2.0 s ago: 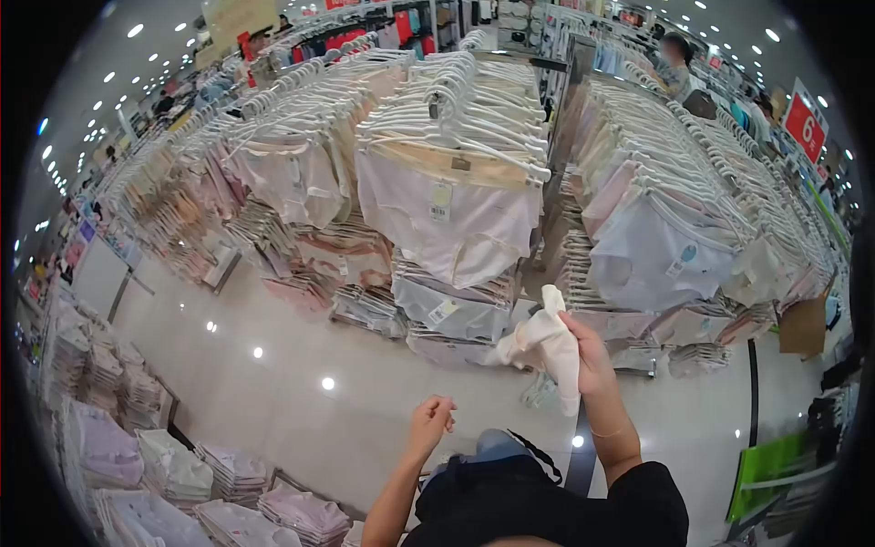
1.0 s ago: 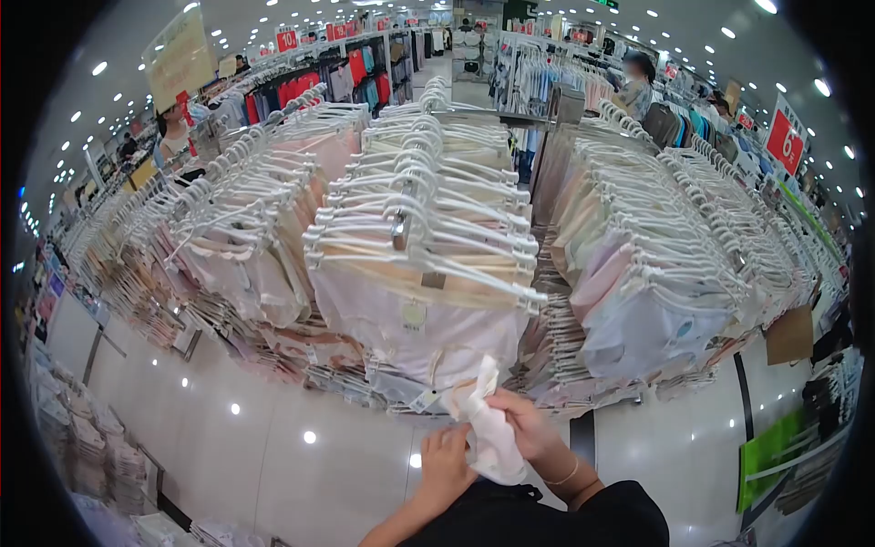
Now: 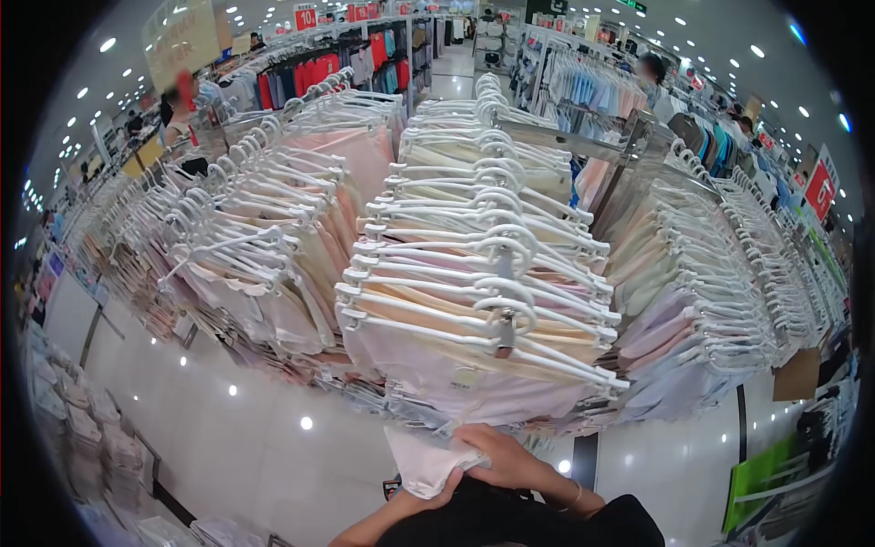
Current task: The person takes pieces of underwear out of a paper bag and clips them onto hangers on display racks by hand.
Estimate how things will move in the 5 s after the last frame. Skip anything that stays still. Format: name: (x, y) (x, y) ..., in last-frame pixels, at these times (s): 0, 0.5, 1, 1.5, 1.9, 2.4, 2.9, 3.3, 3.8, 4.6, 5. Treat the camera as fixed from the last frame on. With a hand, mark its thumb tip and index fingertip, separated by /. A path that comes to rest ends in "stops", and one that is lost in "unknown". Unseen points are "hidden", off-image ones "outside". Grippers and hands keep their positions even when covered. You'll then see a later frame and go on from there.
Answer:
pale pink underwear: (429, 461) (402, 444) (398, 461) (450, 464) (461, 471) (480, 473) (441, 482) (432, 459) (470, 412) (375, 409) (365, 406)
white plastic clip hanger: (481, 349) (481, 349) (481, 349) (481, 349) (481, 349) (481, 349) (481, 349) (481, 349) (481, 349) (494, 344) (502, 337)
left hand: (460, 472)/(462, 459) (387, 454)/(400, 448) (366, 443)/(381, 427) (417, 487)/(440, 441) (435, 463)/(447, 460) (441, 470)/(446, 468) (470, 484)/(454, 475) (410, 460)/(396, 450) (368, 360)/(387, 366) (357, 362)/(363, 356) (357, 367)/(362, 357)
right hand: (465, 469)/(460, 435) (452, 455)/(453, 436) (421, 488)/(417, 471) (466, 481)/(471, 472) (479, 474)/(479, 451) (549, 486)/(548, 466) (473, 465)/(483, 450) (494, 458)/(489, 448) (621, 431)/(596, 431) (381, 363)/(363, 340) (383, 346)/(382, 339)

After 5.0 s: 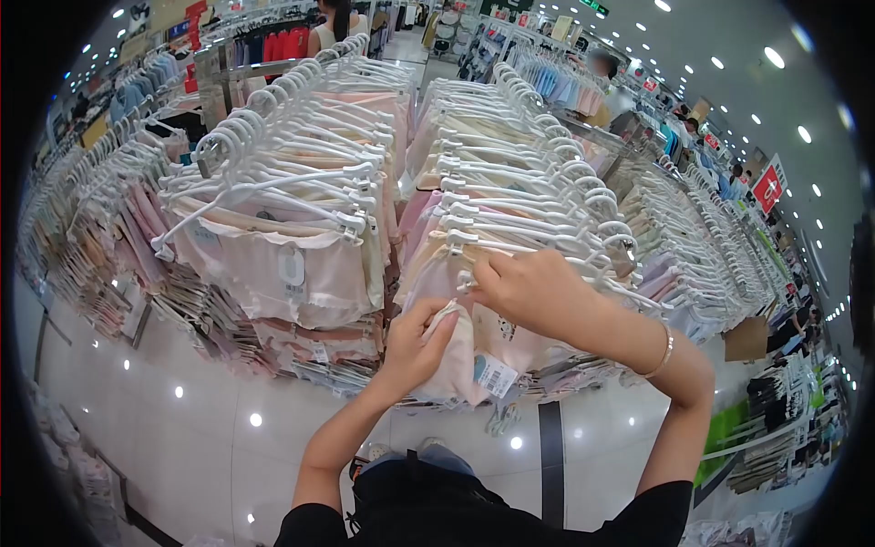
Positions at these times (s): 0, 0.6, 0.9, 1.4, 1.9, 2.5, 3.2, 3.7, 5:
pale pink underwear: (462, 358) (473, 354) (480, 354) (479, 356) (477, 344) (478, 342) (467, 361) (520, 385) (554, 379)
white plastic clip hanger: (571, 280) (482, 293) (481, 290) (481, 292) (480, 283) (482, 281) (569, 296) (560, 291) (576, 296)
left hand: (451, 318)/(452, 308) (448, 332)/(448, 321) (444, 331)/(439, 313) (460, 333)/(446, 304) (447, 324)/(439, 305) (461, 313)/(435, 283) (448, 325)/(446, 314) (452, 328)/(452, 310) (652, 344)/(669, 330)
right hand: (496, 288)/(501, 280) (468, 323)/(480, 302) (470, 322)/(486, 302) (472, 324)/(491, 306) (468, 314)/(484, 289) (472, 310)/(487, 283) (491, 318)/(532, 302) (633, 373)/(625, 388) (640, 356)/(631, 353)

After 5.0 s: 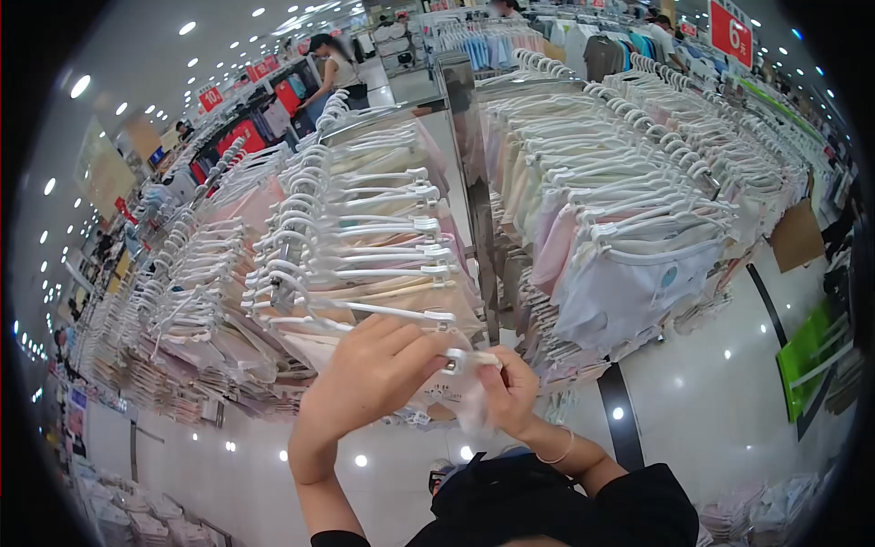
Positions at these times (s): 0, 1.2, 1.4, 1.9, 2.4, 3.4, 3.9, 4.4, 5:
pale pink underwear: (444, 394) (411, 378) (410, 376) (385, 345) stops
white plastic clip hanger: (335, 325) (320, 331) (317, 326) (335, 306) (335, 306) hidden hidden hidden hidden
left hand: (426, 364)/(448, 340) (452, 351)/(439, 336) (449, 351)/(440, 332) (398, 459)/(393, 446) (505, 508)/(511, 507) (700, 437)/(701, 441) (656, 373)/(654, 377) (672, 369)/(669, 372) (707, 361)/(705, 364)
right hand: (482, 367)/(475, 363) (474, 357)/(474, 349) (482, 353)/(483, 347) (582, 486)/(590, 484) (605, 520)/(603, 523) (679, 508)/(675, 510) (775, 392)/(772, 393) (839, 257)/(837, 255) (803, 236)/(799, 232)

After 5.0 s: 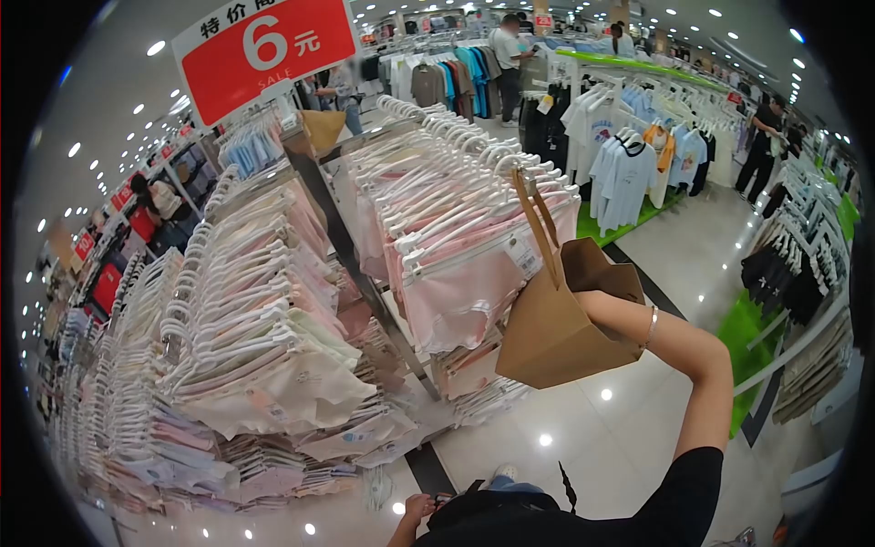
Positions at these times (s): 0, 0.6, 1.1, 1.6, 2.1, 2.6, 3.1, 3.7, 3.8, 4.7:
light blue underwear: hidden hidden (604, 329) (590, 353) (589, 448) outside outside outside (423, 535) outside
left hand: (427, 496)/(428, 497) (416, 496)/(420, 495) (464, 476)/(471, 470) (485, 495)/(496, 488) (446, 544)/(453, 526) outside/(352, 537) outside outside outside outside
right hand: (561, 336)/(552, 326) (553, 334)/(552, 327) (613, 268)/(607, 266) (598, 305)/(597, 294) (709, 385)/(708, 385) outside outside (440, 503)/(428, 504) (434, 486)/(421, 485) outside

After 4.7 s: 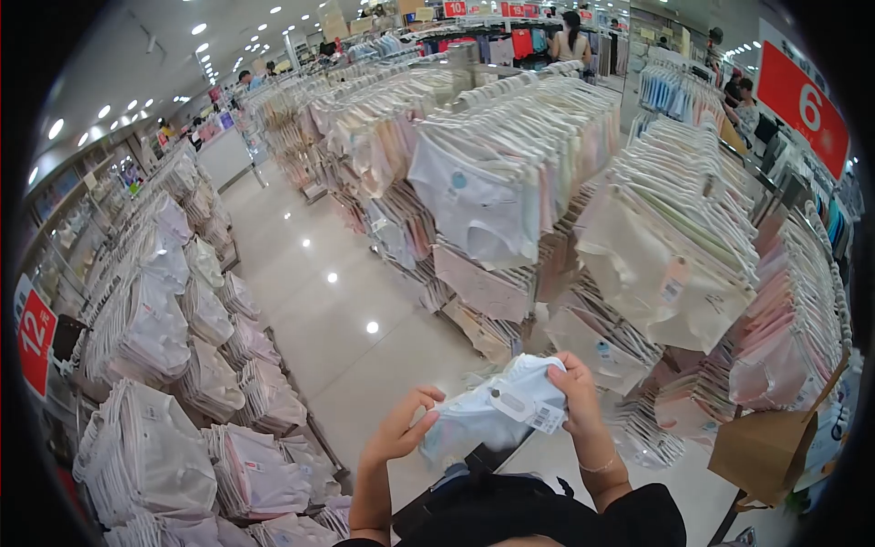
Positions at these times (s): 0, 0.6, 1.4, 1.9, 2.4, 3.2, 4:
light blue underwear: (492, 408) (379, 357) (348, 301) (310, 264) (297, 224) (305, 168) (301, 139)
left hand: (438, 411)/(434, 406) (344, 368)/(349, 359) (328, 277)/(334, 281) (298, 250)/(303, 254) (282, 221)/(285, 226) (289, 184)/(291, 189) (291, 144)/(292, 142)
right hand: (551, 369)/(549, 366) (421, 321)/(421, 318) (371, 292)/(365, 310) (326, 267)/(326, 271) (317, 214)/(315, 219) (318, 155)/(320, 156) (315, 131)/(315, 127)

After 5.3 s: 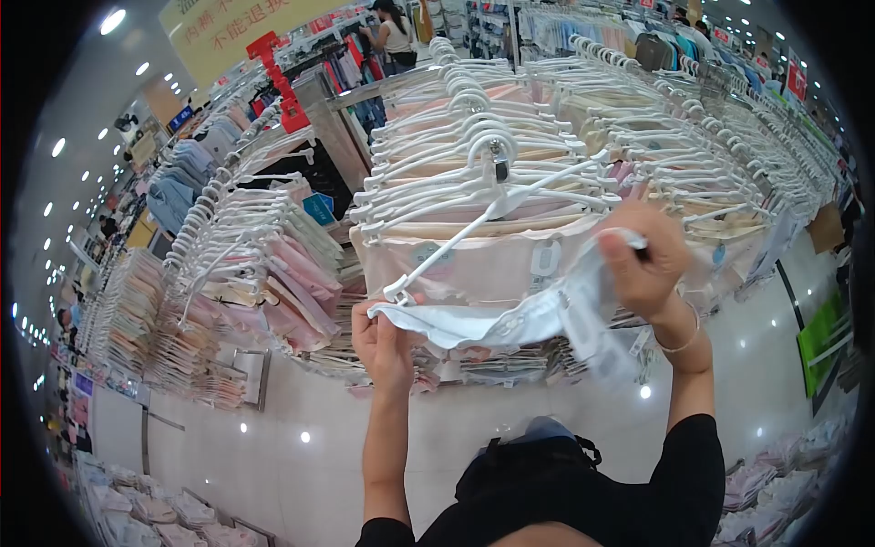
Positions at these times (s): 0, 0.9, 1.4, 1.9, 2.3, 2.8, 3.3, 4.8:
light blue underwear: (513, 317) (451, 348) (444, 335) (450, 323) (453, 334) (449, 337) (448, 344) (483, 357)
left hand: (383, 315)/(387, 305) (404, 331)/(401, 327) (392, 325)/(393, 318) (391, 320)/(389, 314) (383, 315)/(381, 303) (376, 325)/(345, 305) (374, 318)/(345, 307) (401, 309)/(397, 296)
right hand: (595, 235)/(602, 232) (415, 269)/(413, 260) (431, 270)/(424, 264) (409, 293)/(413, 274) (395, 311)/(410, 280) (387, 313)/(406, 280) (382, 314)/(402, 278) (557, 292)/(586, 286)

